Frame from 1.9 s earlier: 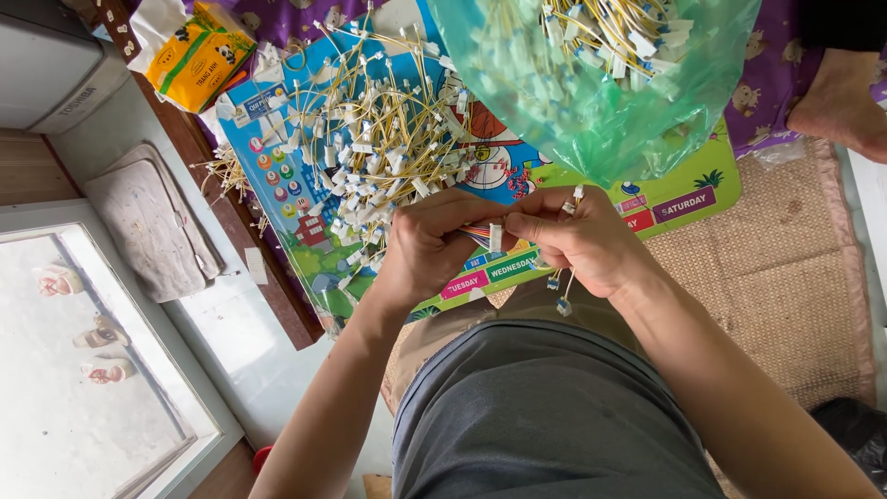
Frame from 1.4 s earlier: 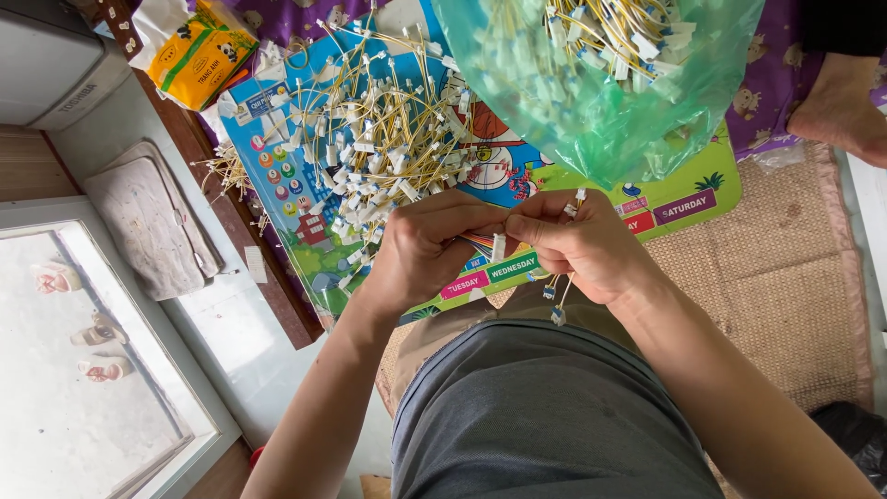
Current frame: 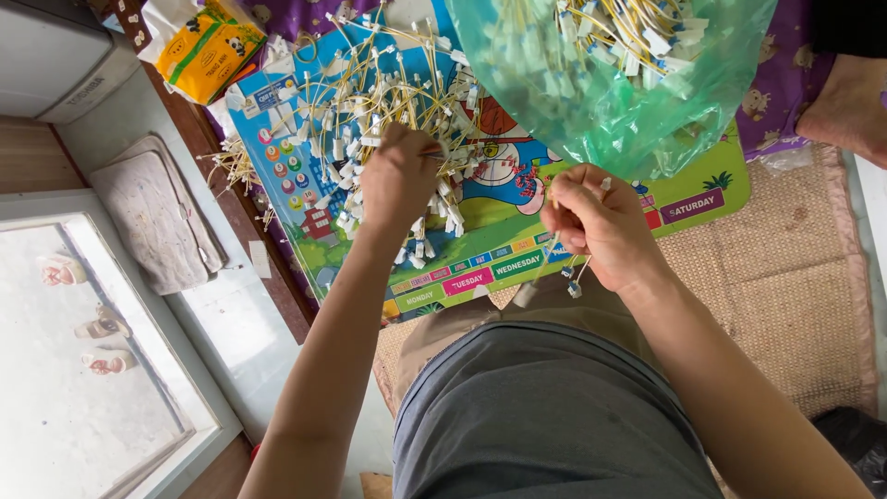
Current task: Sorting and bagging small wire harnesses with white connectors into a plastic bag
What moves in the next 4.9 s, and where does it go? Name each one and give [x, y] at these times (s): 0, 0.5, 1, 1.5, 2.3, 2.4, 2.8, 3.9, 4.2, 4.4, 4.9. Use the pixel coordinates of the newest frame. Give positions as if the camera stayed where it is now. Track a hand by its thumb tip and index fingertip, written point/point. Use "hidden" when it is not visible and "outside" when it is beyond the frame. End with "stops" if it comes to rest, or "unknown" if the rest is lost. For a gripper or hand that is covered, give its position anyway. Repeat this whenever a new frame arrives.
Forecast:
bunch of yellow wire harnesses: [585, 233] [593, 211] [565, 219] [596, 229] [551, 245] [567, 242] [590, 228] [594, 246] [593, 248] [595, 250] [594, 256]
white connector with multicolored wires: [432, 155] [464, 181] [485, 198] [471, 198] [503, 163] [506, 166] [508, 164] [522, 238] [524, 243] [522, 241] [502, 248]
yellow wire harness with white connectors: hidden [452, 219] [479, 222] [466, 226] [492, 240] [500, 241] [515, 244] hidden hidden hidden hidden
yellow wire harness with white connectors: hidden hidden hidden hidden hidden hidden hidden [519, 229] [519, 229] [517, 230] [490, 273]
left hand: [426, 154]/[433, 146] [456, 183]/[476, 165] [481, 204]/[497, 190] [473, 204]/[473, 199] [488, 163]/[493, 170] [488, 162]/[494, 171] [485, 154]/[496, 163] [520, 240]/[538, 222] [510, 235]/[534, 219] [509, 234]/[535, 219] [527, 268]/[538, 226]
right hand: [554, 188]/[553, 199] [585, 147]/[551, 170] [514, 196]/[510, 190] [547, 212]/[548, 214] [534, 248]/[539, 244] [538, 251]/[545, 251] [565, 235]/[566, 239] [546, 241]/[539, 204] [534, 230]/[528, 232] [531, 228]/[524, 231] [538, 239]/[527, 238]

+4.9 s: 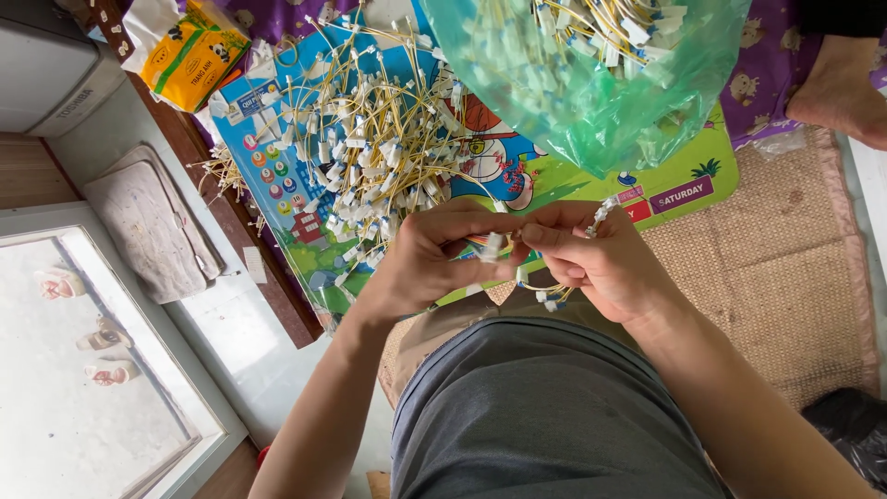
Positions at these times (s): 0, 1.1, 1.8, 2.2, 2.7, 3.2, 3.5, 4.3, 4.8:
bunch of yellow wire harnesses: [582, 249] [582, 244] [566, 231] [604, 218] [542, 210] [601, 225] [605, 225] [574, 219] [577, 220]
white connector with multicolored wires: [488, 245] [499, 247] [550, 279] [474, 193] [446, 230] [519, 194] [536, 193] [501, 221] [509, 228]
yellow wire harness with white connectors: [478, 270] [462, 275] [545, 266] hidden hidden hidden hidden hidden hidden
yellow wire harness with white connectors: [480, 183] [480, 183] [480, 183] [480, 183] [480, 183] [508, 183] [519, 184] [520, 216] [521, 217]
left hand: [514, 264]/[524, 222] [519, 255]/[521, 231] [542, 289]/[550, 282] [469, 200]/[474, 182] [462, 244]/[475, 238] [517, 200]/[521, 191] [515, 191]/[522, 188] [498, 228]/[512, 207] [509, 222]/[518, 212]
right hand: [526, 234]/[515, 234] [513, 241]/[502, 246] [531, 210]/[496, 206] [568, 192]/[549, 190] [495, 205]/[485, 187] [552, 231]/[550, 228] [558, 229]/[555, 222] [525, 217]/[519, 220] [523, 217]/[516, 225]

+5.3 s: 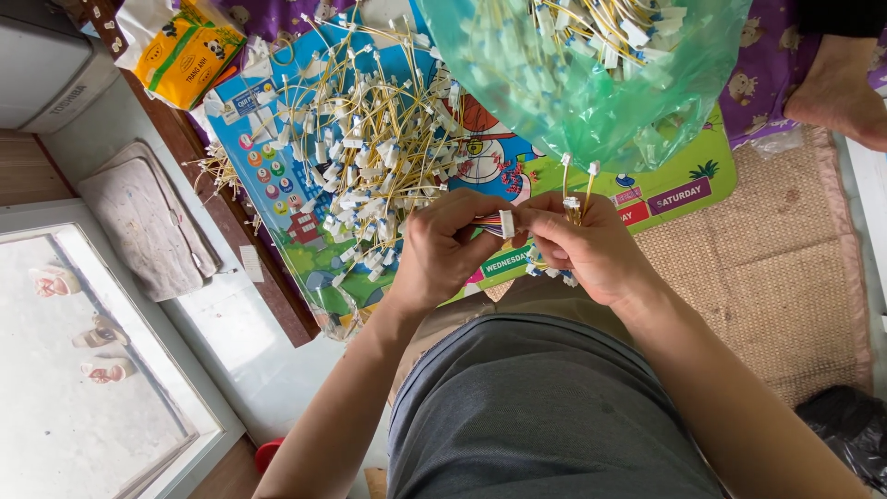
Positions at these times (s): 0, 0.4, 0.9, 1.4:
white connector with multicolored wires: [500, 223] [505, 244] [502, 260] [498, 272]
yellow wire harness with white connectors: [518, 219] [514, 225] [517, 235] [513, 245]
left hand: [505, 224]/[512, 206] [501, 229]/[511, 218] [494, 236]/[514, 231] [482, 243]/[511, 236]
right hand: [522, 219]/[511, 221] [523, 229]/[516, 232] [525, 240]/[515, 237] [519, 250]/[512, 251]

